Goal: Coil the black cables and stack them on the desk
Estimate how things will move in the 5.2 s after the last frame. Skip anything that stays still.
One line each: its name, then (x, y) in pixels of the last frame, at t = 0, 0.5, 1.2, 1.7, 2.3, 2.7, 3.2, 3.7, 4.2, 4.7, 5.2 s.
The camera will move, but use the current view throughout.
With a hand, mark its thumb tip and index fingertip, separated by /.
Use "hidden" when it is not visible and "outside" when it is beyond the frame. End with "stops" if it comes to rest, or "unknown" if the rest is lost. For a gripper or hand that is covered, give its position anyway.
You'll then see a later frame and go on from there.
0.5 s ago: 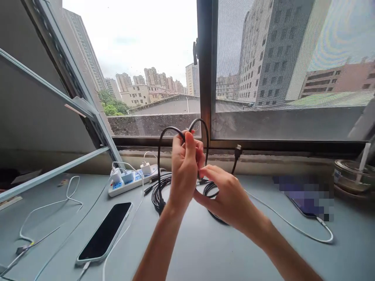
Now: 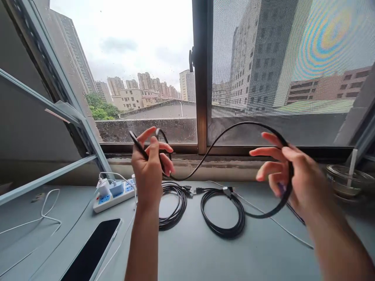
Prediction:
black HDMI cable: (220, 152) (239, 144) (242, 177) (252, 186) (246, 184) (283, 182) (269, 148) (239, 162) (246, 167) (238, 169) (227, 165)
left hand: (157, 136)/(156, 129) (125, 141)/(156, 154) (220, 149)/(226, 166) (233, 167)/(223, 162) (213, 149)/(200, 177) (243, 173)/(241, 205) (227, 151)/(239, 160) (222, 153)/(222, 157) (213, 142)/(215, 168) (234, 151)/(226, 146) (217, 149)/(212, 142)
right hand: (275, 146)/(258, 139) (358, 151)/(367, 122) (256, 157)/(245, 150) (254, 169)/(255, 144) (256, 166)/(263, 138) (305, 171)/(298, 143) (284, 153)/(287, 129) (250, 161)/(265, 133) (269, 155)/(269, 147) (258, 151)/(260, 135) (250, 160)/(249, 156)

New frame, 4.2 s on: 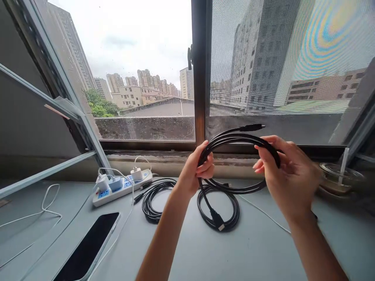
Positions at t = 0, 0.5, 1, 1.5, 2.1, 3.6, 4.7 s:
black HDMI cable: (237, 162) (231, 165) (220, 161) (227, 168) (222, 180) (219, 202) (215, 199)
left hand: (208, 139)/(209, 164) (226, 148)/(220, 143) (210, 145)/(206, 139) (209, 146)/(205, 155) (221, 151)/(216, 165) unknown
right hand: (259, 151)/(260, 144) (250, 148)/(253, 133) (241, 156)/(242, 153) (245, 160)/(242, 181) (230, 161)/(224, 145) (231, 193)/(231, 186) (229, 198)/(232, 192)

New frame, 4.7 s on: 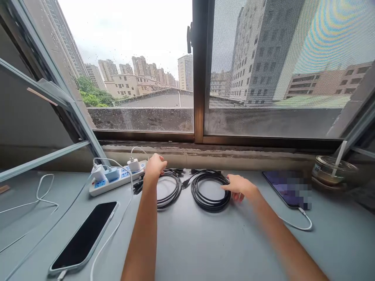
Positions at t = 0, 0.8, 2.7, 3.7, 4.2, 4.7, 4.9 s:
black HDMI cable: hidden (152, 155) (249, 159) (276, 178) hidden (311, 172) (280, 141)
right hand: (225, 188)/(228, 183) (192, 196)/(192, 166) (237, 183)/(254, 121) (289, 159)/(331, 103) unknown

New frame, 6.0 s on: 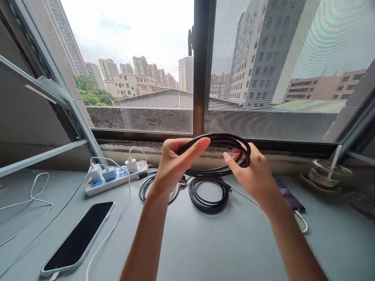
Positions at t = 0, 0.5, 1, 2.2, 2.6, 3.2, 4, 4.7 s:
black HDMI cable: (214, 155) (235, 148) (230, 167) (216, 189) (213, 188) (211, 189) stops
black HDMI cable: (154, 189) (154, 189) (154, 189) (154, 189) (154, 189) (154, 189) (160, 178) (206, 155)
left hand: (212, 138)/(182, 163) (187, 116)/(181, 158) (211, 133)/(195, 155) (205, 185)/(204, 182) (202, 181)/(198, 178) (196, 179)/(190, 173) (176, 167)/(174, 171) (199, 126)/(205, 127)
right hand: (227, 153)/(230, 139) (232, 158)/(233, 162) (227, 158)/(227, 150) (228, 186)/(221, 178) (222, 184)/(217, 176) (221, 180)/(220, 174) (227, 166)/(224, 161) (206, 171)/(200, 172)

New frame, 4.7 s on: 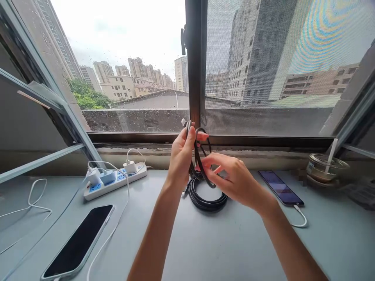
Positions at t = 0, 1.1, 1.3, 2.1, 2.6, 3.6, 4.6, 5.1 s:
black HDMI cable: (200, 155) (229, 146) (238, 145) (203, 169) hidden hidden (264, 160) (241, 130)
left hand: (194, 125)/(200, 127) (125, 124)/(147, 128) (123, 127)/(144, 132) (190, 135)/(202, 128) (195, 120)/(200, 139) (216, 135)/(212, 148) (241, 170)/(244, 204) (211, 134)/(217, 145)

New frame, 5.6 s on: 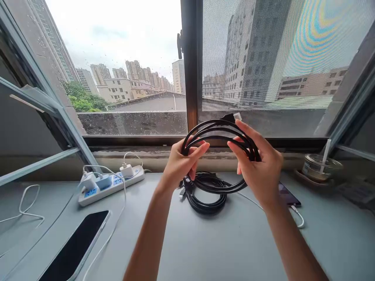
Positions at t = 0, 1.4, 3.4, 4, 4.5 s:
black HDMI cable: (221, 155) (218, 166) (219, 168) (212, 176) (211, 187)
left hand: (211, 143)/(205, 147) (202, 134)/(206, 133) (212, 153)/(206, 166) (204, 153)/(200, 153) (201, 173)/(201, 169)
right hand: (231, 147)/(236, 123) (234, 145)/(238, 137) (231, 142)/(238, 133) (218, 152)/(220, 151) (224, 178)/(225, 175)

